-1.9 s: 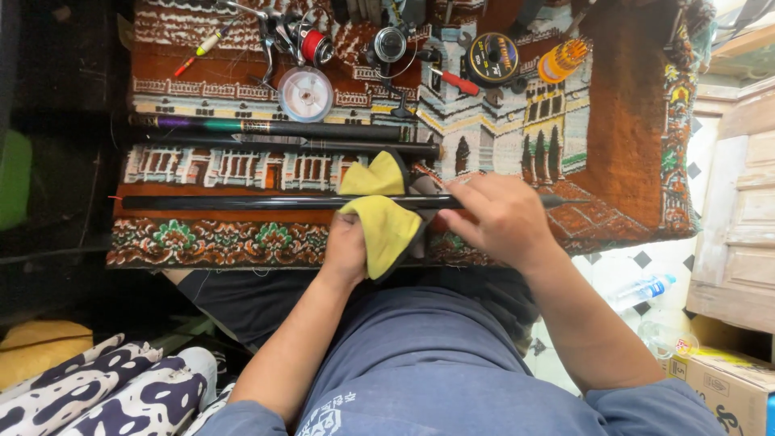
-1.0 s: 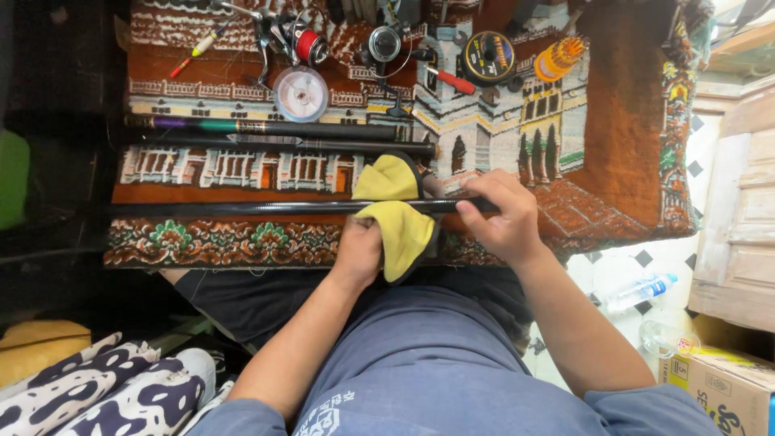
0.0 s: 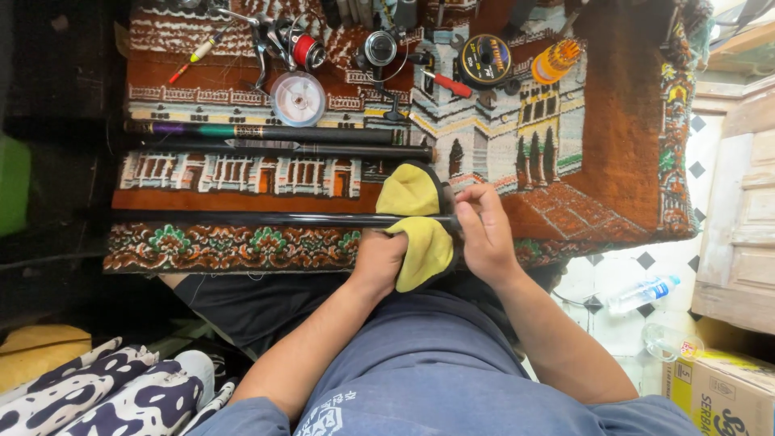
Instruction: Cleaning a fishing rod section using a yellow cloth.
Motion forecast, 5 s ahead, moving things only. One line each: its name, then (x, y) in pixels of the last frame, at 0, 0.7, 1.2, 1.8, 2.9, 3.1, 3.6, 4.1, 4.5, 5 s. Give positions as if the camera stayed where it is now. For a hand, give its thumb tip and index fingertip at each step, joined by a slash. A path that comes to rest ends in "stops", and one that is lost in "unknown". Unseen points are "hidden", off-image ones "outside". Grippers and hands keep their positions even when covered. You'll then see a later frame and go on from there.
black telescopic fishing rod: (254, 219) (349, 218) (392, 212) (453, 211) (514, 204) (512, 203) (516, 199) (449, 211) (423, 208) (351, 206)
yellow and grey cloth: (417, 224) (417, 221) (413, 221) (409, 224) (369, 218) (366, 215) (382, 213) (381, 218) (370, 214) (376, 208)
left hand: (412, 231)/(421, 212) (420, 223)/(424, 206) (416, 213)/(418, 197) (407, 209)/(406, 195) (378, 207)/(376, 198) (375, 206)/(372, 196) (385, 204)/(387, 197) (378, 210)/(380, 201) (373, 211)/(373, 200) (370, 201)/(370, 189)
right hand: (464, 206)/(457, 202) (465, 209)/(456, 200) (456, 208)/(449, 198) (459, 216)/(450, 201) (501, 205)/(491, 191) (500, 203)/(491, 191) (497, 198)/(487, 188) (467, 213)/(453, 198) (513, 197)/(501, 188) (539, 178)/(504, 172)

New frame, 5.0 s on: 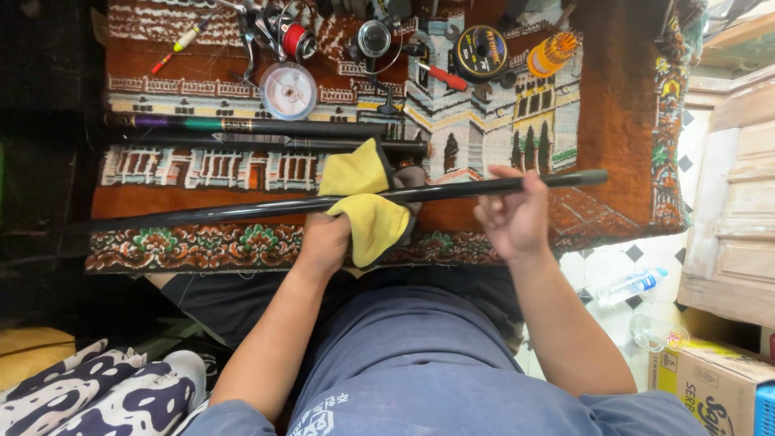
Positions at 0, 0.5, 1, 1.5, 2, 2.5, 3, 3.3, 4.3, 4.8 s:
black telescopic fishing rod: (339, 202) (312, 205) (298, 208) (251, 198) (245, 204) (237, 222) (225, 193) (254, 188) (264, 195) (306, 213)
yellow and grey cloth: (366, 203) (397, 207) (386, 203) (395, 203) (421, 203) (426, 205) (407, 212) (387, 207) (388, 211) (405, 210)
left hand: (359, 197)/(358, 184) (381, 191)/(380, 177) (373, 193)/(370, 176) (390, 193)/(386, 175) (416, 192)/(410, 171) (424, 201)/(417, 178) (406, 202)/(399, 177) (393, 202)/(386, 176) (402, 211)/(401, 189) (352, 207)/(351, 191)
right hand: (531, 170)/(495, 165) (481, 187)/(448, 180) (525, 175)/(524, 168) (535, 184)/(507, 185) (497, 189)/(480, 189) (463, 198)/(447, 200) (468, 203)/(457, 198) (518, 197)/(514, 196) (518, 199)/(519, 200) (479, 191)/(461, 193)

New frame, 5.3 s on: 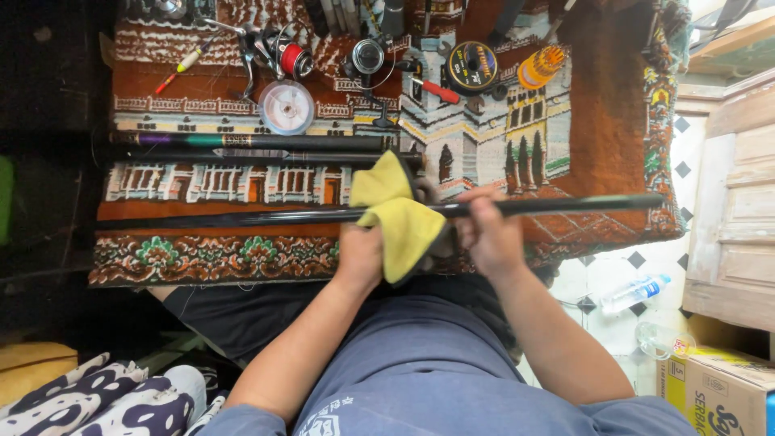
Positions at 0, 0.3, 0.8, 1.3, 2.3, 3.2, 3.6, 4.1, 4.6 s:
black telescopic fishing rod: (369, 214) (410, 206) (482, 192) (370, 212) (309, 225) (238, 222) (231, 238) (295, 219) (354, 221)
yellow and grey cloth: (396, 217) (393, 212) (370, 207) (404, 215) (389, 218) (411, 221) (422, 231) (390, 221) (402, 224)
left hand: (356, 219)/(354, 205) (352, 221)/(350, 207) (352, 219)/(349, 205) (344, 215)/(340, 202) (394, 213)/(389, 199) (417, 223)/(411, 209) (427, 233)/(421, 217) (405, 226)/(399, 211) (413, 231)/(407, 215)
right hand: (478, 196)/(463, 199) (501, 188)/(478, 192) (586, 171)/(562, 178) (501, 202)/(472, 205) (567, 192)/(577, 184) (491, 222)/(459, 223) (461, 233)/(452, 245) (573, 206)/(553, 207) (519, 202)/(495, 201)

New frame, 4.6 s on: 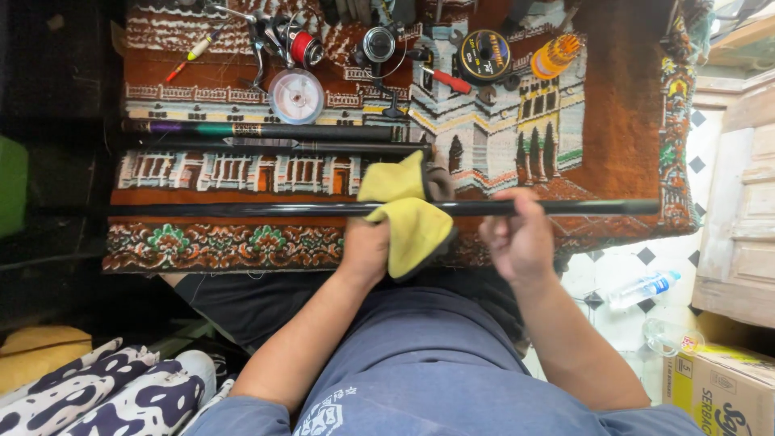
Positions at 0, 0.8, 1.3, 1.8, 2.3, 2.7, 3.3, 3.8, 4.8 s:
black telescopic fishing rod: (357, 210) (420, 207) (452, 204) (501, 208) (522, 174) (510, 174) (519, 180) (535, 181) (569, 185)
yellow and grey cloth: (406, 213) (411, 214) (410, 212) (410, 215) (370, 181) (379, 184) (403, 203) (406, 208) (415, 215)
left hand: (417, 220)/(410, 204) (422, 225)/(415, 208) (426, 228)/(418, 211) (411, 220)/(401, 197) (343, 182)/(329, 155) (317, 173)/(317, 170) (322, 173)/(345, 154) (340, 172)/(345, 152) (326, 168)/(348, 149)
right hand: (524, 192)/(499, 191) (536, 188)/(506, 188) (501, 197)/(475, 188) (508, 198)/(481, 191) (514, 162)/(497, 158) (516, 166)/(497, 161) (512, 171)/(493, 171) stops

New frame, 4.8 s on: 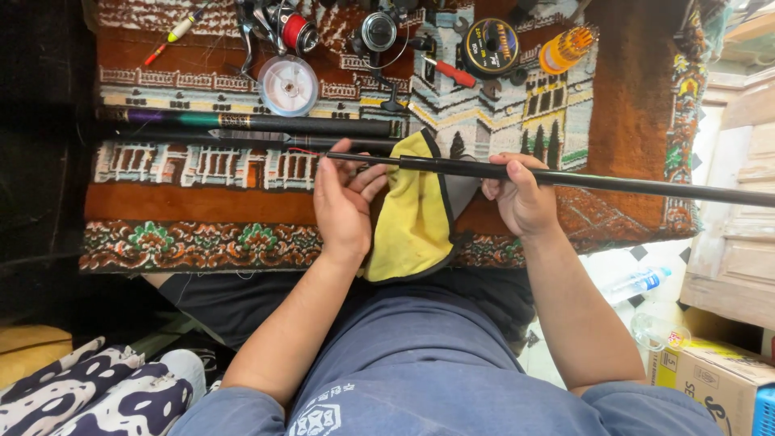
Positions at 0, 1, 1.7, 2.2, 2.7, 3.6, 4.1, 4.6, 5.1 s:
black telescopic fishing rod: (569, 179) (583, 182) (565, 171) (558, 163) (551, 168) (559, 167) (568, 169) (564, 173) (562, 177)
yellow and grey cloth: (414, 210) (417, 214) (416, 215) (407, 217) (401, 238) (406, 226) (386, 201) (389, 208) (377, 198)
left hand: (324, 161)/(346, 142) (386, 172)/(389, 165) (385, 174)/(386, 174) (379, 168)/(380, 169) (367, 171)/(373, 173) (411, 208)/(399, 194) (350, 171)/(359, 158) (369, 189)/(370, 159) (338, 175)/(343, 172)
right hand: (508, 165)/(492, 160) (476, 161)/(454, 161) (473, 149)/(446, 165) (465, 181)/(452, 214) (379, 179)/(372, 161) (405, 158)/(407, 159) (400, 171)/(397, 171) (397, 178)/(373, 173) (394, 183)/(375, 177)

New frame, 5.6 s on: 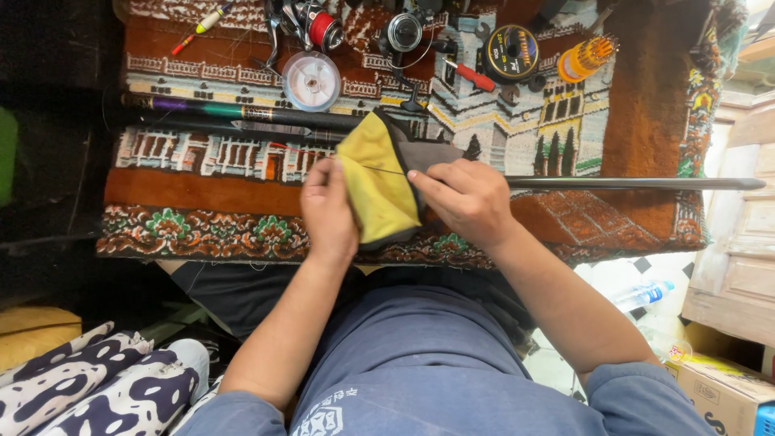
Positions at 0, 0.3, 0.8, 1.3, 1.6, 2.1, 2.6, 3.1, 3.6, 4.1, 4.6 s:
black telescopic fishing rod: (586, 183) (593, 184) (597, 184) (597, 187) (595, 186) (599, 186) (596, 191) (603, 188) (605, 196) stops
yellow and grey cloth: (385, 179) (371, 179) (381, 178) (383, 179) (401, 190) (404, 186) (415, 198) (407, 190) stops
left hand: (335, 162)/(341, 163) (312, 159)/(319, 164) (321, 162)/(324, 171) (330, 164)/(333, 171) (372, 175)/(371, 177) (375, 173)/(377, 177) (404, 183)/(403, 183) (379, 174)/(383, 176) (369, 174)/(372, 177) (376, 174)/(378, 177) (365, 175)/(368, 181)
right hand: (420, 181)/(410, 174) (430, 176)/(420, 171) (441, 175)/(428, 173) (442, 176)/(432, 176) (433, 183)/(423, 183) (435, 183)/(428, 185) (433, 188)/(426, 189) (445, 182)/(435, 180) (453, 186)/(443, 183) (450, 188)/(439, 185) (442, 190)/(433, 188)

